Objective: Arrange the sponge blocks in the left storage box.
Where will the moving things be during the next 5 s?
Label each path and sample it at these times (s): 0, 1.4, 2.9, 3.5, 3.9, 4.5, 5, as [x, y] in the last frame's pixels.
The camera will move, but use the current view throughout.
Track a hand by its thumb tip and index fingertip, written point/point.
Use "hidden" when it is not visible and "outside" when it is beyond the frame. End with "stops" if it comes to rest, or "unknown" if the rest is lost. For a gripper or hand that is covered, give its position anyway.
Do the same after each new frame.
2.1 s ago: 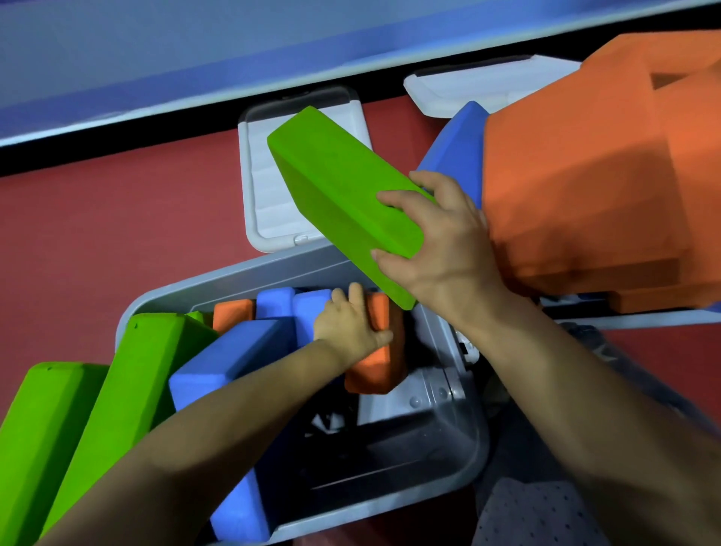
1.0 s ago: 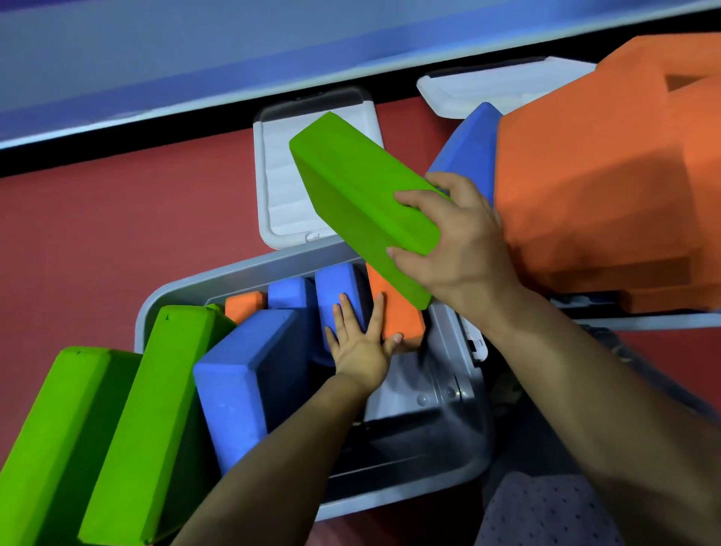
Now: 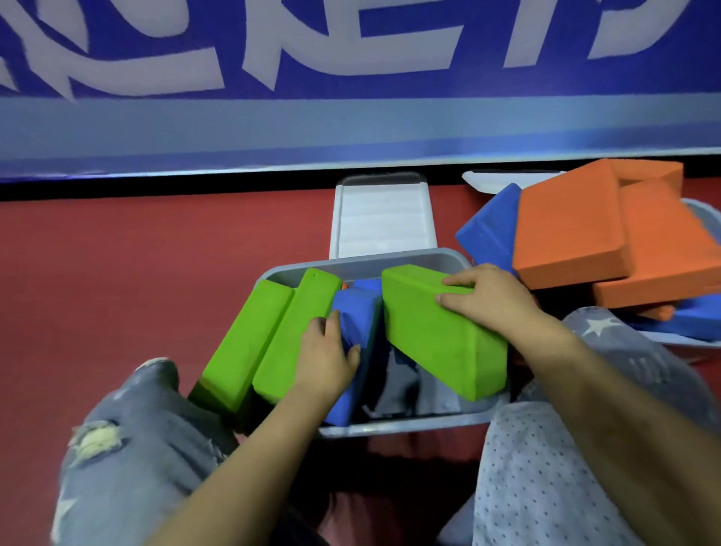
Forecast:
green sponge block: [442, 332] [444, 372] [474, 351] [471, 357] [456, 358] stops
green sponge block: [297, 333] [303, 331] [348, 353] stops
blue sponge block: [354, 343] [372, 341] [408, 334] [421, 370] [415, 369] [416, 364] [416, 370]
left hand: [356, 350]/[334, 314] [377, 327]/[327, 291] [451, 365]/[384, 325] [425, 388]/[423, 362] [440, 358]/[424, 341] [442, 377]/[440, 333] [442, 375]/[440, 338]
right hand: [435, 298]/[441, 281] [409, 349]/[435, 292] [438, 316]/[464, 284] [449, 343]/[463, 302] [436, 351]/[449, 316] [455, 370]/[449, 308] [453, 373]/[449, 312]

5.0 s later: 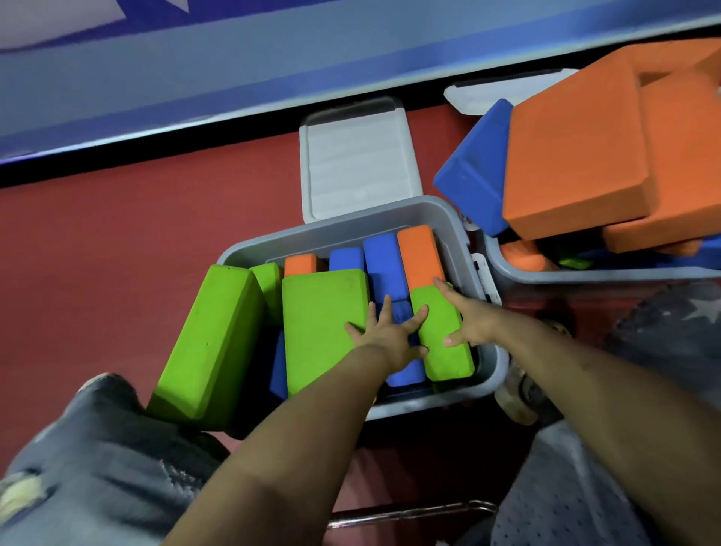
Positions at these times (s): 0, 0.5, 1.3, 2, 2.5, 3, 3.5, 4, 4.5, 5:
green sponge block: [324, 326] [324, 326] [318, 343] [293, 357] [267, 364] [268, 384] [271, 369] [283, 379] [289, 381] [271, 389]
green sponge block: [211, 346] [218, 341] [228, 343] [227, 355] [225, 343] [224, 335] [181, 303] [203, 300] [209, 284] [240, 292]
blue sponge block: [402, 343] [377, 356] stops
left hand: [429, 351]/[425, 307] [264, 334]/[254, 290] [236, 342]/[208, 294] [224, 350]/[191, 310] [220, 332]/[176, 293] [224, 331]/[178, 289] [163, 302]/[104, 268] [189, 297]/[138, 261] [194, 279]/[146, 252] [186, 287]/[159, 283]
right hand: [442, 345]/[433, 276] [377, 350]/[398, 305] [322, 306]/[344, 261] [298, 380]/[316, 301] [266, 383]/[308, 311] [275, 407]/[305, 380] [287, 388]/[283, 336] [293, 390]/[295, 351] [301, 391]/[308, 359] [303, 330]/[314, 341]

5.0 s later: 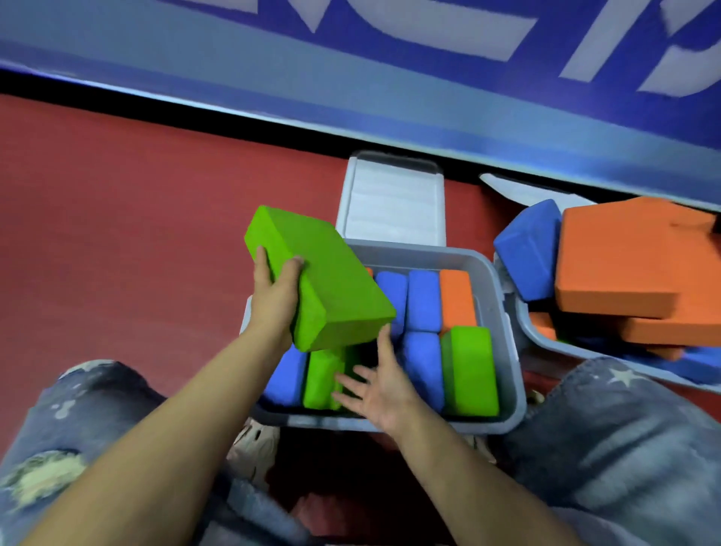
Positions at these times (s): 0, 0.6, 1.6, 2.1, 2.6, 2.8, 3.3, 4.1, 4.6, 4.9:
green sponge block: [326, 376] [337, 380] [333, 366] [349, 367] [345, 367] [344, 366] [336, 357] stops
green sponge block: [319, 278] [424, 352] [408, 336] [408, 342] [394, 351] [389, 362] [397, 361] [372, 362] [390, 366] [388, 367]
left hand: [300, 256]/[259, 244] [331, 340]/[337, 359] [338, 326]/[326, 354] [335, 333]/[332, 355] [324, 333]/[329, 352] [328, 340]/[332, 359] [383, 366]/[371, 329] [365, 381]/[362, 331] [381, 383]/[386, 340] [377, 384]/[384, 343]
right hand: [384, 328]/[368, 344] [421, 332]/[493, 294] [396, 297]/[424, 261] [392, 313]/[425, 277] [373, 343]/[408, 296] [361, 357]/[402, 311] [404, 372]/[414, 321] [370, 374]/[377, 330] [391, 379]/[398, 337] [388, 380]/[395, 340]

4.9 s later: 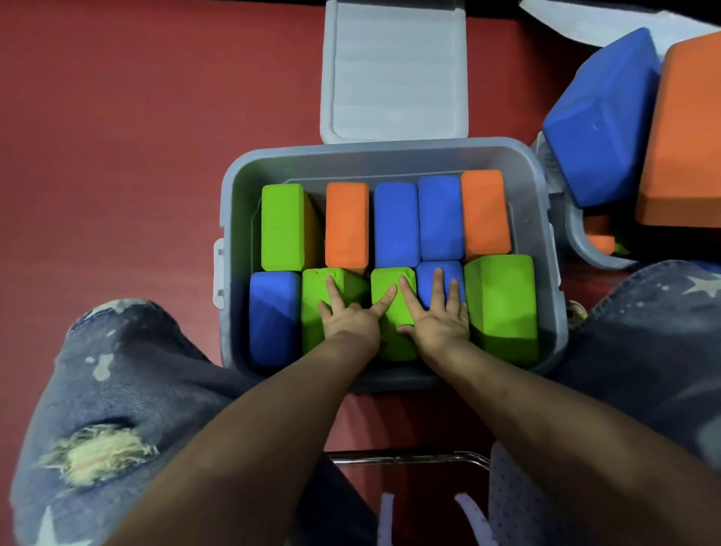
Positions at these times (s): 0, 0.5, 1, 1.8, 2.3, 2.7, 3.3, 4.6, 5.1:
green sponge block: [505, 307] [505, 307] [505, 307] [505, 307] [505, 307] [510, 313] [502, 310] [487, 306] [418, 259]
green sponge block: [331, 306] [336, 316] [348, 314] stops
blue sponge block: [275, 317] [275, 317] [275, 317] [271, 316] [302, 317] [303, 316] [303, 312] [301, 317] [234, 262]
left hand: [383, 331]/[389, 281] [326, 330]/[314, 290] [359, 368]/[364, 335] [314, 303]/[324, 291] [307, 325]/[298, 278] [328, 333]/[298, 277] [328, 329]/[300, 276] [325, 334]/[298, 283] [345, 362]/[325, 335]
right hand: [397, 324]/[403, 276] [412, 328]/[418, 296] [385, 353]/[381, 312] [371, 288]/[349, 255] [375, 282]/[359, 251] [485, 315]/[521, 249] [465, 314]/[503, 249] [453, 321]/[479, 268] [463, 371]/[475, 315]

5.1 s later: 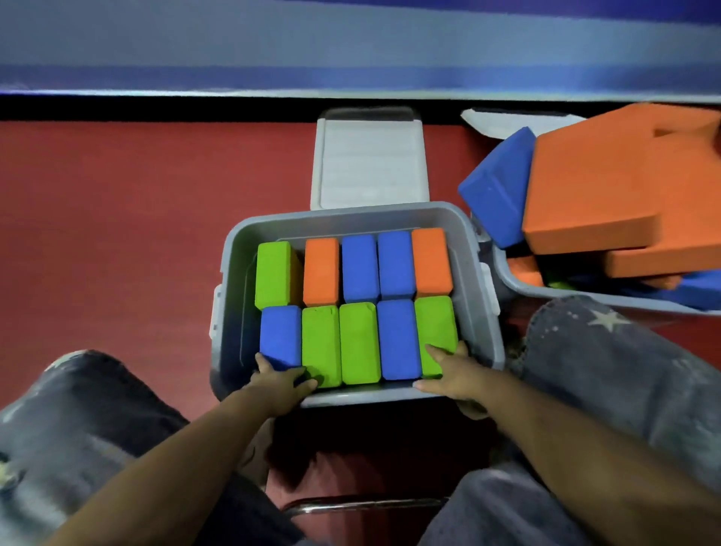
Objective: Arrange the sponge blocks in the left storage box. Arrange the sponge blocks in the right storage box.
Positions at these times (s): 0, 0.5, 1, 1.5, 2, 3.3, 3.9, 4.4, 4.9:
gray plastic storage box: [355, 306] [350, 305] [308, 271] [287, 274] [323, 255] stops
gray plastic storage box: [608, 242] [608, 242] [608, 242] [608, 242] [608, 242] [634, 242] [603, 288] [607, 314] [586, 315]
orange sponge block: [591, 182] [591, 182] [591, 182] [591, 182] [591, 182] [591, 182] [580, 229] [560, 250] [562, 256]
left hand: [315, 381]/[301, 362] [304, 407]/[314, 397] [259, 360]/[262, 346] [278, 341]/[272, 345] [433, 298]/[411, 293] [545, 272]/[538, 282] [669, 248]/[637, 214] [625, 298]/[630, 240] [575, 367]/[609, 257]
right hand: [415, 384]/[428, 340] [427, 389]/[411, 366] [380, 354]/[358, 336] [340, 365]/[339, 343] [503, 319]/[497, 322] [626, 308]/[608, 304] [596, 360]/[565, 347] [594, 387]/[539, 370] outside/[621, 362]

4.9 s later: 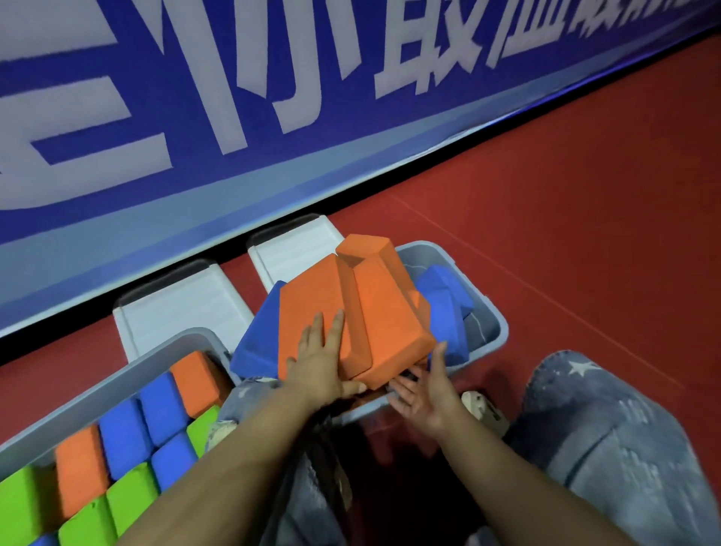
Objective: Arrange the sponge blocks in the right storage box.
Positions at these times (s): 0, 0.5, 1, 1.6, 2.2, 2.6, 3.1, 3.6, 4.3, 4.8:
orange sponge block: [322, 319] [318, 318] [331, 317] [353, 294] [381, 275] [379, 276] [344, 297] [378, 305] [389, 329] [389, 328]
orange sponge block: [391, 319] [393, 316] [400, 303] [442, 245] [448, 280] [448, 283] [452, 274] [432, 243] [442, 272] [442, 272]
blue sponge block: [259, 338] [259, 338] [259, 338] [259, 338] [259, 338] [259, 338] [259, 338] [259, 338] [297, 330] [291, 335]
left hand: [367, 386]/[337, 307] [370, 368]/[341, 304] [357, 326]/[307, 292] [361, 273]/[320, 252] [403, 282]/[364, 248] [392, 266]/[357, 243] [301, 266]/[303, 273] [340, 268]/[350, 268] [302, 279]/[294, 276] [285, 340]/[265, 328]
right hand: [440, 342]/[402, 358] [386, 338]/[406, 340] [415, 291]/[450, 306] [462, 293]/[490, 248] [428, 291]/[456, 285] [425, 290]/[449, 255] [433, 314]/[435, 278] [426, 301]/[414, 279] [373, 313]/[376, 284] [369, 297]/[370, 271]

